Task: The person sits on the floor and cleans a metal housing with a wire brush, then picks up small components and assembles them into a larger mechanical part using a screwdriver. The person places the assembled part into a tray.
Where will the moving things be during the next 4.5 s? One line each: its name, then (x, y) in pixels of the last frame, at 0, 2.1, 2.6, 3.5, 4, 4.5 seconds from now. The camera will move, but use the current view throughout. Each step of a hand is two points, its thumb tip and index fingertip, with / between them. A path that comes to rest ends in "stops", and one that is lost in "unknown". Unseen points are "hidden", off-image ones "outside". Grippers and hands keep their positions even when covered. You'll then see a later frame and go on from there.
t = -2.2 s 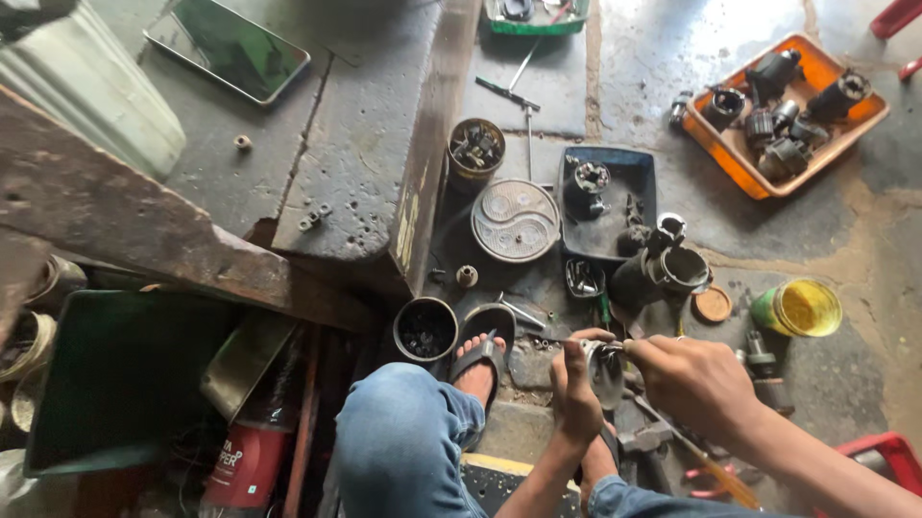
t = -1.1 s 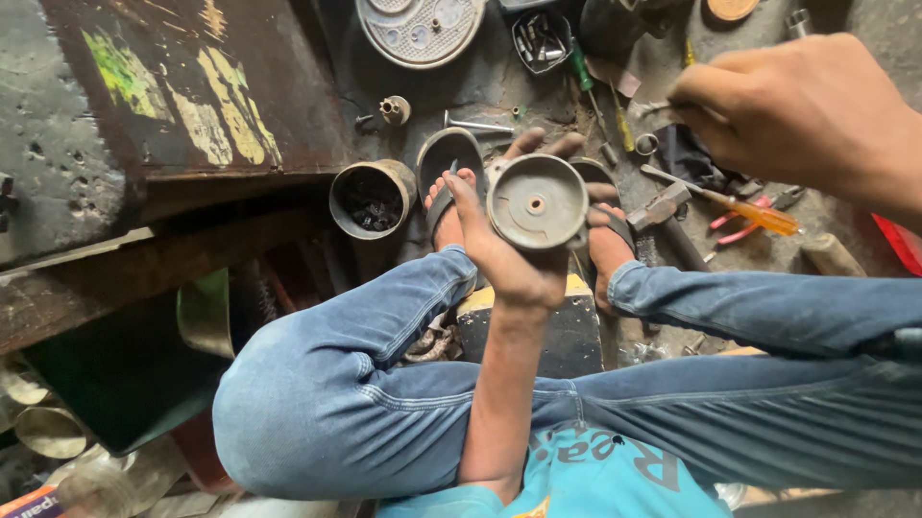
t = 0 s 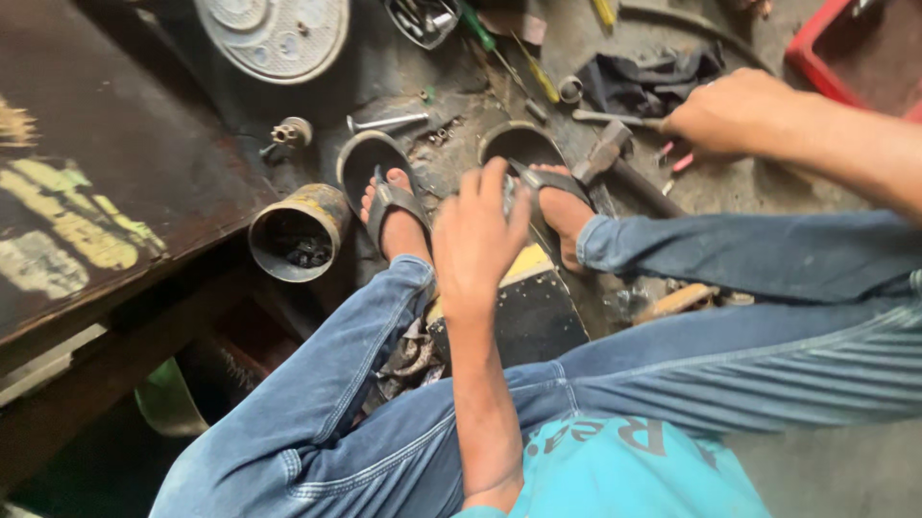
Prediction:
round metal end cap: (509, 194) (388, 205) (447, 170) (406, 174) (426, 183) (425, 196)
wooden-handled wire brush: hidden hidden (486, 113) (519, 79) (491, 152) (489, 220)
left hand: (523, 191)/(501, 165) (316, 214)/(339, 165) (360, 145)/(431, 94) (343, 180)/(360, 130) (349, 168)/(402, 120) (401, 192)/(427, 151)
right hand: (685, 157)/(679, 140) outside (601, 136)/(516, 112) (631, 124)/(587, 105) (543, 208)/(449, 161) (515, 240)/(474, 200)

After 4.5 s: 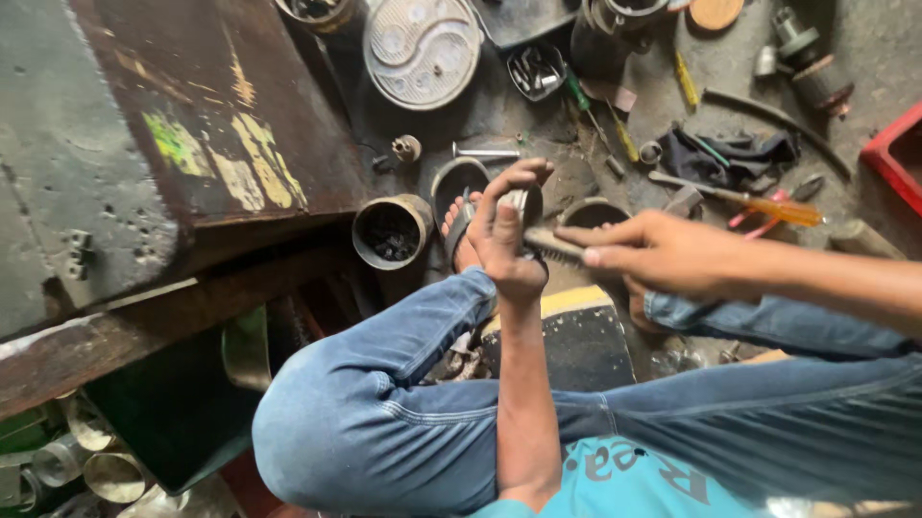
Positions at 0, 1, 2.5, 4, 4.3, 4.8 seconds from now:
round metal end cap: (521, 209) (523, 193) (512, 194) (528, 159) (508, 172) (509, 156)
wooden-handled wire brush: (565, 246) (570, 158) (535, 170) (592, 145) (579, 164) (590, 120)
left hand: (505, 201)/(530, 175) (472, 178)/(492, 139) (473, 207)/(486, 158) (533, 136)/(533, 116) (521, 155)/(514, 121) (509, 143)/(524, 116)
right hand: (587, 266)/(553, 228) (608, 187)/(564, 148) (576, 216)/(536, 160) (629, 167)/(572, 144) (608, 183)/(577, 155) (628, 135)/(570, 128)

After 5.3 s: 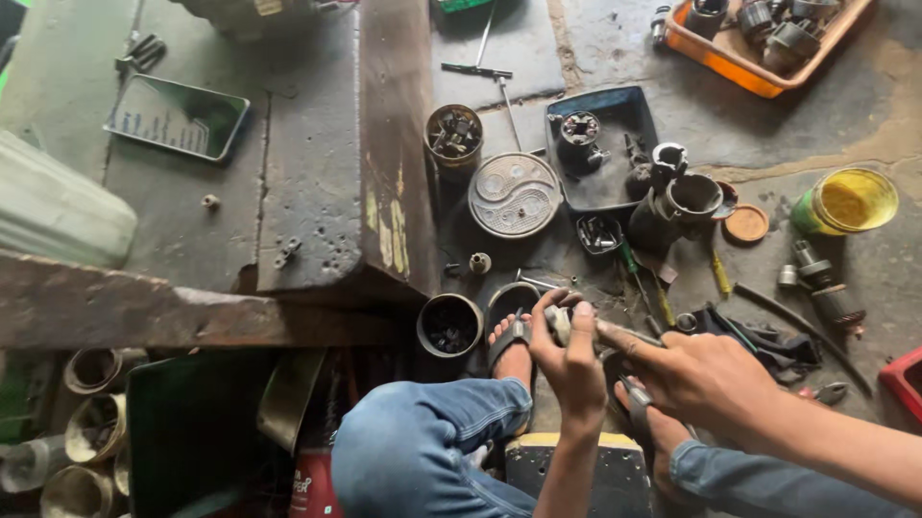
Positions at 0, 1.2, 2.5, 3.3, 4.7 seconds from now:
round metal end cap: (563, 325) (584, 306) (612, 339) (580, 336) (567, 333)
wooden-handled wire brush: (617, 335) (605, 344) (634, 335) (620, 348) (607, 381)
left hand: (578, 310)/(569, 293) (563, 298)/(576, 278) (579, 298)/(610, 298) (584, 316)/(568, 301) (556, 329)/(559, 301)
right hand: (632, 387)/(604, 318) (642, 376)/(608, 332) (668, 366)/(601, 328) (634, 370)/(609, 333) (638, 401)/(601, 361)

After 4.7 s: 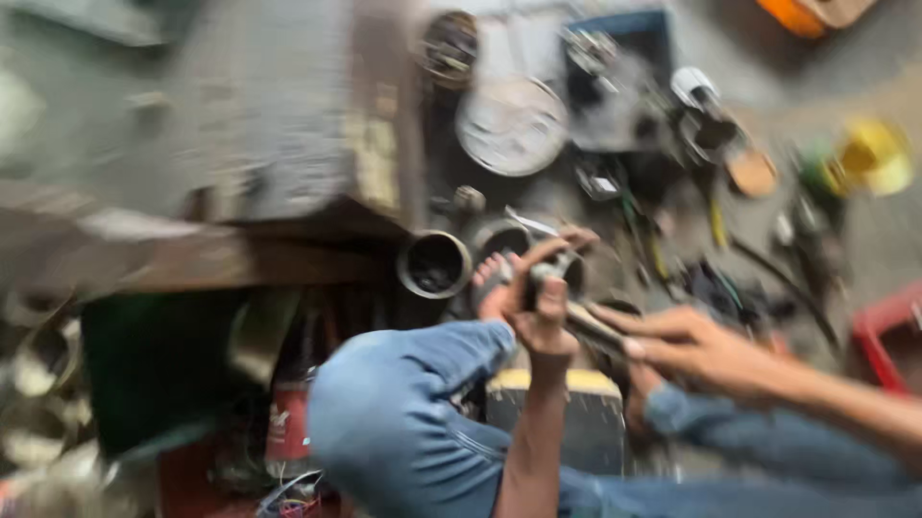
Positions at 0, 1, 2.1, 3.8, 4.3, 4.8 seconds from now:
round metal end cap: (555, 276) (581, 283) hidden (611, 130) stops
wooden-handled wire brush: (596, 328) (578, 309) (658, 506) hidden hidden (638, 495)
black cylindrical motor part: (591, 63) (591, 63) (591, 63) hidden hidden (611, 88)
left hand: (554, 274)/(559, 243) (526, 263)/(569, 241) (693, 184)/(721, 131) unknown
right hand: (626, 349)/(592, 307) (627, 353)/(584, 300) outside/(659, 469) (591, 364)/(581, 355) (584, 376)/(572, 360) (662, 399)/(618, 359)

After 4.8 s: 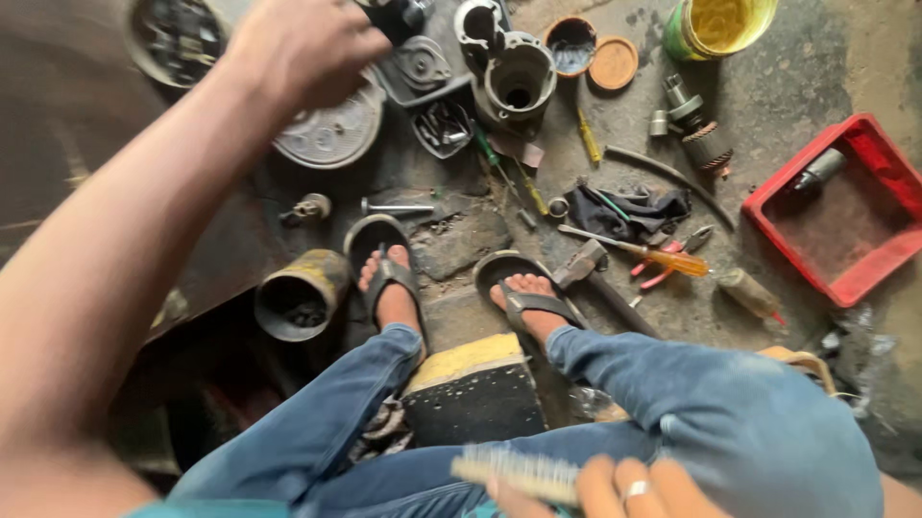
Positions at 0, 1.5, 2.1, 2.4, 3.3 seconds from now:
wooden-handled wire brush: (530, 473) (648, 278) (648, 278) (648, 278) hidden
large starter motor housing: (511, 75) (522, 103) (522, 122) (529, 113) (627, 116)
small tub of metal bits: (442, 128) (397, 172) stops
green-handled screwdriver: (487, 150) (487, 150) (492, 151) (505, 176) hidden
slim yellow screwdriver: (534, 194) (534, 194) (543, 204) (546, 206) (556, 211)
left hand: (350, 57)/(353, 50) (421, 191)/(407, 187) (545, 185)/(489, 148) (621, 209)/(616, 199) (555, 136)/(562, 78)
right hand: (533, 379)/(484, 352) (521, 161)/(539, 100) (522, 170)/(529, 136) (534, 167)/(547, 121) (602, 147)/(682, 107)

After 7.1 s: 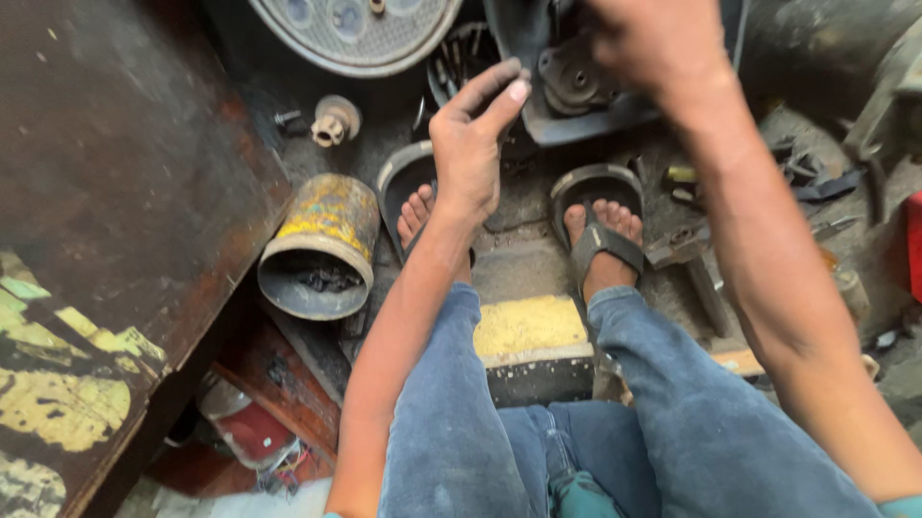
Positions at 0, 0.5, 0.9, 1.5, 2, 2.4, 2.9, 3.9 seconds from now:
small dark metal component: (523, 76) (526, 84) (514, 86) (531, 96) (550, 104) (538, 98) (526, 113) (525, 114)
left hand: (517, 90)/(515, 62) (514, 88)/(510, 66) (497, 77)/(503, 63) (515, 88)/(516, 80) (538, 103)/(530, 92) (531, 104)/(523, 86) (512, 114)/(513, 100) (514, 129)/(513, 99)

